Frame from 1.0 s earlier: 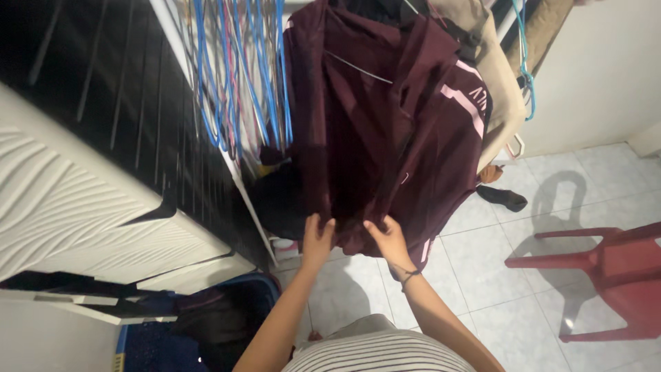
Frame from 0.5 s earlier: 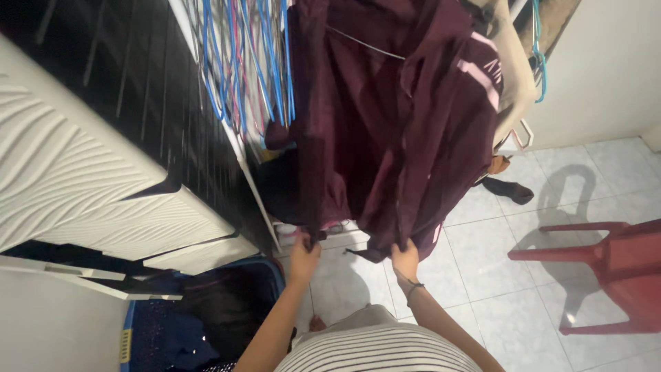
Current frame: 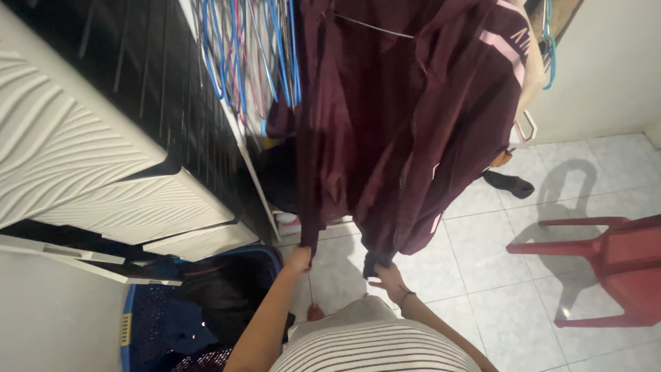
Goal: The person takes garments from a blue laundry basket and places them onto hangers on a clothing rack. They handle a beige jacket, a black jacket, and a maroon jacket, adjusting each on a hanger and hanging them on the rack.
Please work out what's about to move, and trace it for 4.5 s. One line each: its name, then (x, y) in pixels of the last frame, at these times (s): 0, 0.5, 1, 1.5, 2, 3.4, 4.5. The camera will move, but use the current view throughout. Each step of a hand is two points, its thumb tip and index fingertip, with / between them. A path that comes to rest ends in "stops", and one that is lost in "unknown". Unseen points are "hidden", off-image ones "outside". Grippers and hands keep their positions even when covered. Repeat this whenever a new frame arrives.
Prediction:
left hand: (314, 243)/(312, 245) (325, 264)/(333, 262) (338, 254)/(334, 244) (349, 243)/(351, 240) (350, 231)/(343, 234) (362, 227)/(359, 227) (364, 234)/(362, 231)
right hand: (369, 263)/(367, 257) (367, 268)/(360, 271) (361, 258)/(353, 251) (370, 243)/(361, 235) (369, 236)/(371, 222) (373, 233)/(382, 213) (375, 227)/(386, 216)

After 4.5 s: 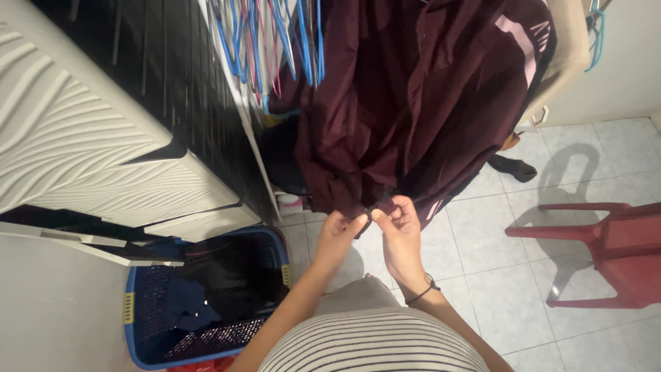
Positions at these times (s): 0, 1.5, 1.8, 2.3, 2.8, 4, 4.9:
maroon jacket on a hanger: (407, 103) (389, 106) (384, 110) (395, 115) (387, 132) (371, 90) (437, 77)
black jacket: (535, 83) (535, 83) (535, 83) (535, 83) (535, 83) (535, 83) (637, 40)
left hand: (363, 220)/(360, 217) (345, 242)/(343, 239) (345, 243)/(341, 235) (347, 270)/(343, 260) (322, 270)/(316, 262) (310, 225)/(312, 218) outside
right hand: (375, 213)/(387, 202) (354, 240)/(357, 238) (353, 240)/(358, 238) (373, 185)/(379, 181) (381, 72)/(387, 69) (517, 15)/outside (599, 22)/outside

